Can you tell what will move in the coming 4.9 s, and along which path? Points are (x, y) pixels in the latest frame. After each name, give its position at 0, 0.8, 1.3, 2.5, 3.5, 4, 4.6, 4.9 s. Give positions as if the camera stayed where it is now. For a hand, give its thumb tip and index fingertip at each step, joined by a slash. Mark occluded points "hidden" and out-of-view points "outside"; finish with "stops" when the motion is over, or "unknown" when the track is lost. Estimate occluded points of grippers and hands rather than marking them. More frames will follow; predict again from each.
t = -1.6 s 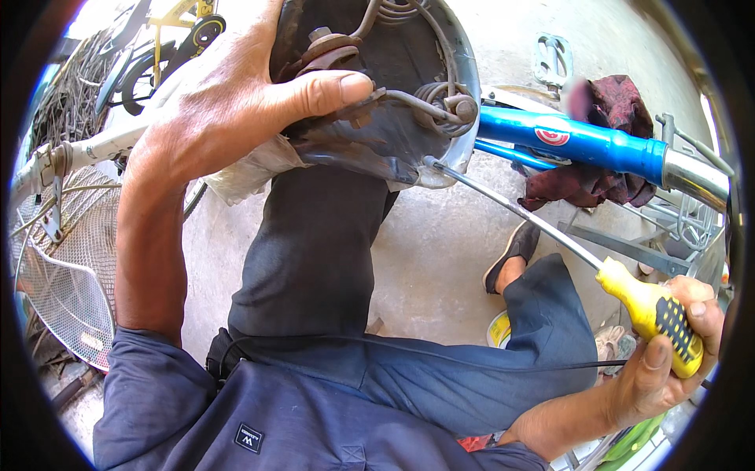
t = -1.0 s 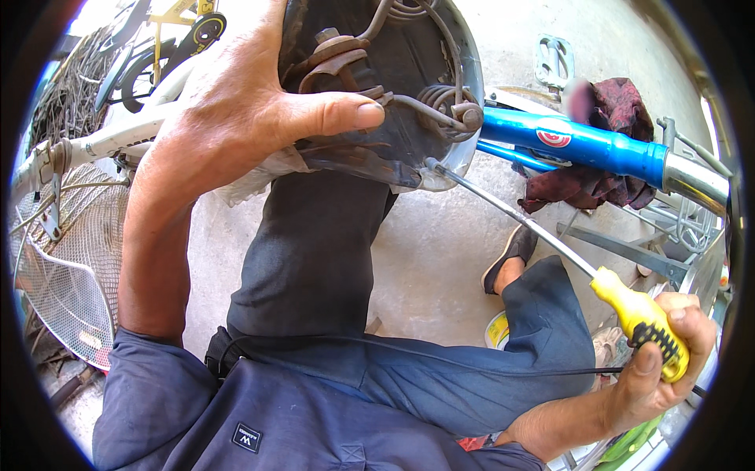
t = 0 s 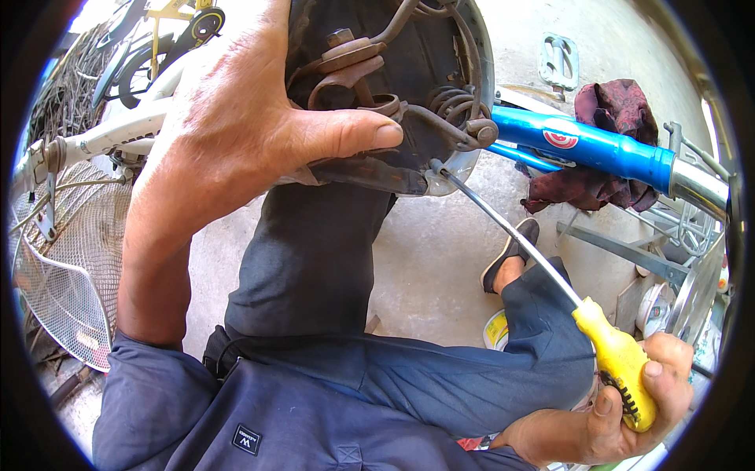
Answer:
yellow-handled screwdriver: (580, 305) (545, 322) (547, 325) (578, 325) (578, 318) (579, 316) (584, 302) (587, 320)
left hand: (444, 168)/outside (448, 168)/outside (434, 171)/outside (363, 107)/(289, 8) (368, 109)/(292, 11) (371, 116)/(298, 10) (371, 116)/(296, 8) (376, 117)/(305, 7)
right hand: (602, 396)/(655, 359) (569, 386)/(578, 346) (546, 388)/(588, 361) (587, 386)/(620, 346) (598, 378)/(624, 335) (604, 379)/(630, 332) (611, 365)/(630, 317) (612, 377)/(633, 331)

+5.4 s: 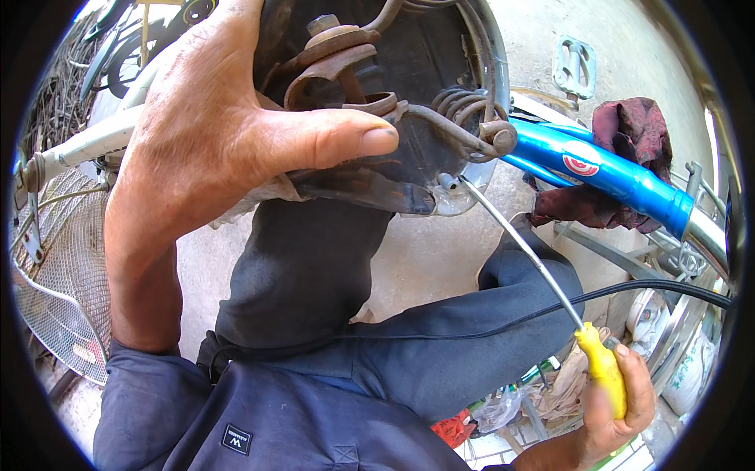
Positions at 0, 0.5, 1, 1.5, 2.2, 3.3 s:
yellow-handled screwdriver: (580, 326) (581, 345) (574, 345) (575, 344) (604, 331) (608, 355)
left hand: (378, 147)/outside (376, 154)/outside (372, 155)/outside (372, 193)/outside (384, 190)/outside (394, 126)/outside
right hand: (601, 391)/(625, 357) (591, 401)/(618, 367) (586, 402)/(615, 371) (588, 402)/(621, 357) unknown

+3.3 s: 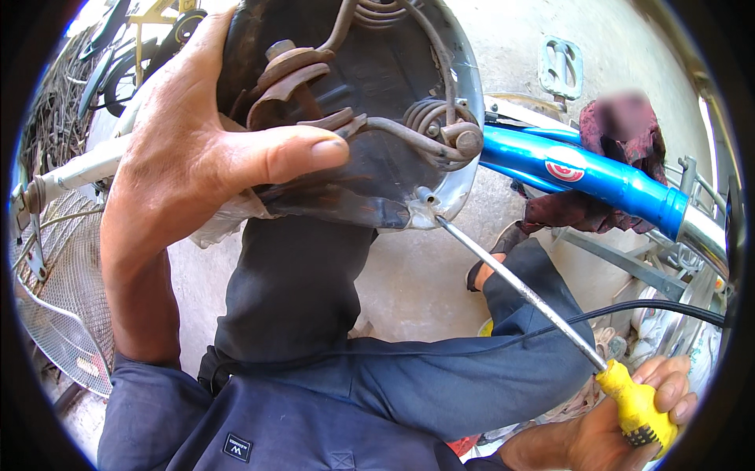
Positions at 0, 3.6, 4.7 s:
bicycle saddle with rusty springs: (356, 106) (355, 349) (354, 350)
yellow-handled screwdriver: (602, 366) hidden (638, 202)
left hand: (360, 151)/(258, 13) (335, 382)/(344, 249) (342, 378)/(343, 252)

